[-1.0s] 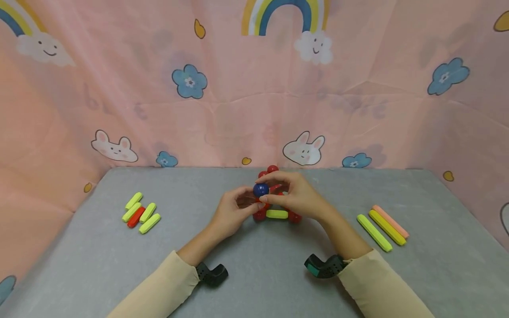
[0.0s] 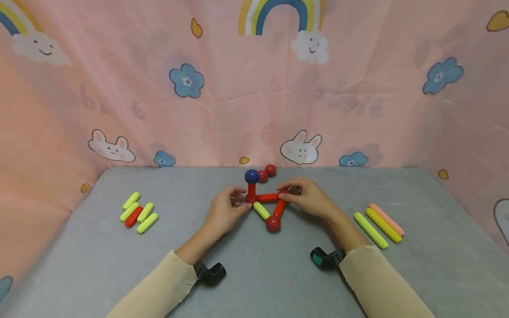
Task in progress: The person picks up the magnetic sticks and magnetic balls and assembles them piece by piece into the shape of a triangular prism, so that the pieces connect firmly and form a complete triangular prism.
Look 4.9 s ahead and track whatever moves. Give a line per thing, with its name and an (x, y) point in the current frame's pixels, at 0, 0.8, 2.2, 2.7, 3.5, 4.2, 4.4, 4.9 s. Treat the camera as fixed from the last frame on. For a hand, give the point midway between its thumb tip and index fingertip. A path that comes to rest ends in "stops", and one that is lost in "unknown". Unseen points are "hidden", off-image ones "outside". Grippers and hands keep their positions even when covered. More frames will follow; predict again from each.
blue magnetic ball: (251, 177) (268, 171) (278, 169) stops
short lime magnetic stick: (147, 223) (147, 223) (147, 223) (147, 223) (149, 220) (199, 203) (220, 198) (259, 202)
left hand: (257, 198) (267, 216) (258, 207) (176, 208) (159, 218) (210, 202) (230, 197) (268, 199)
right hand: (286, 192) (288, 215) stops

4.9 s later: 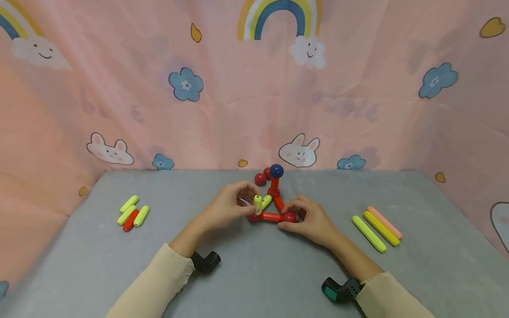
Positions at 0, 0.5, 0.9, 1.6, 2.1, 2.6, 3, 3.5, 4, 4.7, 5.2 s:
triangular magnetic stick and ball frame: (272, 209) (273, 208) (274, 209) (284, 208) (283, 208) (283, 209) (282, 206) (282, 207) (282, 206) (282, 207) (276, 207)
blue magnetic ball: (276, 171) (276, 170) (277, 171) (288, 170) stops
left hand: (267, 202) (265, 201) (266, 207) (276, 206) (264, 175) (270, 177) (269, 173) (275, 183) (276, 189) (265, 171) (266, 168)

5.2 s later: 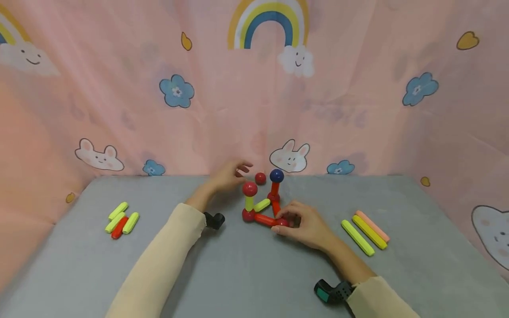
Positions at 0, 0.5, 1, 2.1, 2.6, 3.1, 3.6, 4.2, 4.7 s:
triangular magnetic stick and ball frame: (267, 212) (253, 212) (255, 214) stops
blue magnetic ball: (277, 177) (271, 181) (273, 182) (282, 189) (283, 189) (282, 191) (282, 197) stops
short lime magnetic stick: (249, 203) (237, 192) (239, 193) (244, 196) (244, 195) (244, 195) (244, 196) (245, 195) (247, 193)
short lime magnetic stick: (130, 223) (130, 223) (130, 223) (130, 223) (130, 223) (130, 223) (137, 219) (145, 215) (195, 206)
red magnetic ball: (250, 189) (239, 179) (240, 180) (245, 183) (244, 182) (245, 182) (245, 183) (246, 183) (248, 180)
left hand: (257, 173) (239, 179) (249, 201) (253, 201) (251, 201) (203, 199) (154, 211) (159, 211) (205, 204)
right hand: (281, 224) (267, 228) (282, 204) (280, 206) (279, 206) (279, 208) (274, 215) stops

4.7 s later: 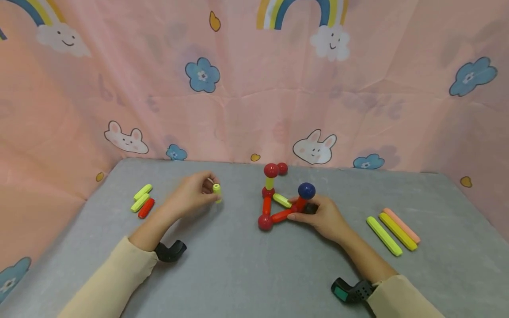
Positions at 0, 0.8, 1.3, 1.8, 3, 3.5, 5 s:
short lime magnetic stick: (217, 193) (267, 203) (265, 203) (262, 203) (256, 200) stops
red magnetic ball: (270, 170) (277, 165) (278, 166) (278, 166) (278, 166) (278, 167) (278, 163)
red magnetic ball: (282, 169) (282, 169) (282, 169) (282, 169) hidden (305, 159) (258, 190)
left hand: (226, 192) (277, 201) (276, 207) (273, 209) (268, 207) (269, 202) (272, 201)
right hand: (296, 208) (299, 204) (298, 204) (295, 205) (287, 172) (306, 158) (263, 188)

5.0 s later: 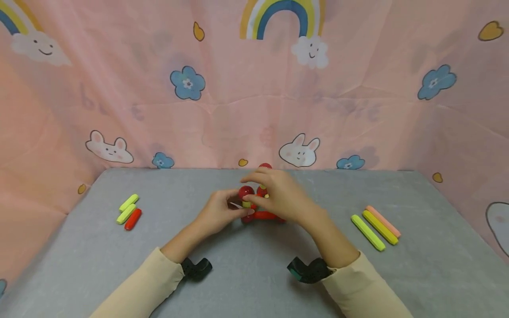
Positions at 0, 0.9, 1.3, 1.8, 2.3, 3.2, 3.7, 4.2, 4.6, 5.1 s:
short lime magnetic stick: (247, 204) (247, 205) (247, 207) (247, 207) (247, 207) (247, 207) (247, 207) (248, 210) (252, 210) (257, 210)
long lime magnetic stick: (368, 232) (368, 232) (368, 232) (369, 233) (347, 219) (259, 206) (258, 202) (267, 207) stops
left hand: (260, 204) (258, 200) (256, 193) (257, 193) (256, 194) (257, 192) (257, 193) (261, 195) (262, 195) (265, 197)
right hand: (251, 191) (338, 178) (361, 201) (363, 223) (341, 215) (268, 209) (268, 204) (316, 183) (284, 208) (286, 210)

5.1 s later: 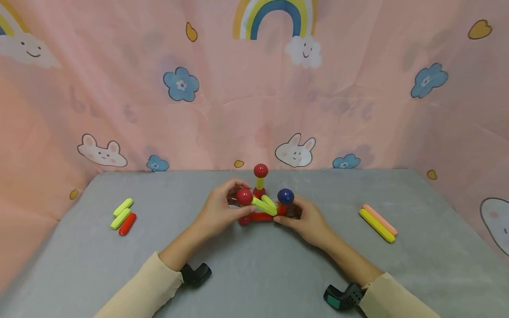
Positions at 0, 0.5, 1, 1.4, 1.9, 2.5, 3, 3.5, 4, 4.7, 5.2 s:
blue magnetic ball: (285, 197) (293, 183) (293, 180) (286, 177) (266, 162) stops
short lime magnetic stick: (260, 183) (256, 182) (255, 183) (247, 191) (252, 202) stops
short lime magnetic stick: (254, 211) (259, 211) (263, 212) (269, 217) (286, 198) (288, 196) (288, 196) (287, 197) (288, 196) hidden hidden
red magnetic ball: (261, 170) (257, 170) (256, 170) (247, 178) (253, 188) stops
red magnetic ball: (245, 196) (260, 197) (265, 198) (271, 203) (289, 185) stops
long lime magnetic stick: (265, 207) (275, 200) (278, 199) (276, 193) (273, 186) stops
long yellow magnetic stick: (377, 225) (377, 225) (377, 225) (377, 225) (377, 225) (377, 225) (371, 221) (365, 218) (307, 198) (270, 200) (265, 198)
left hand: (261, 198) (255, 198) (265, 188) (256, 198) (258, 207) (261, 206) (263, 191) stops
right hand: (283, 210) (294, 200) (287, 215) (272, 223) (290, 206) (292, 205) (362, 208) (373, 219) (314, 201) (278, 203) (273, 201)

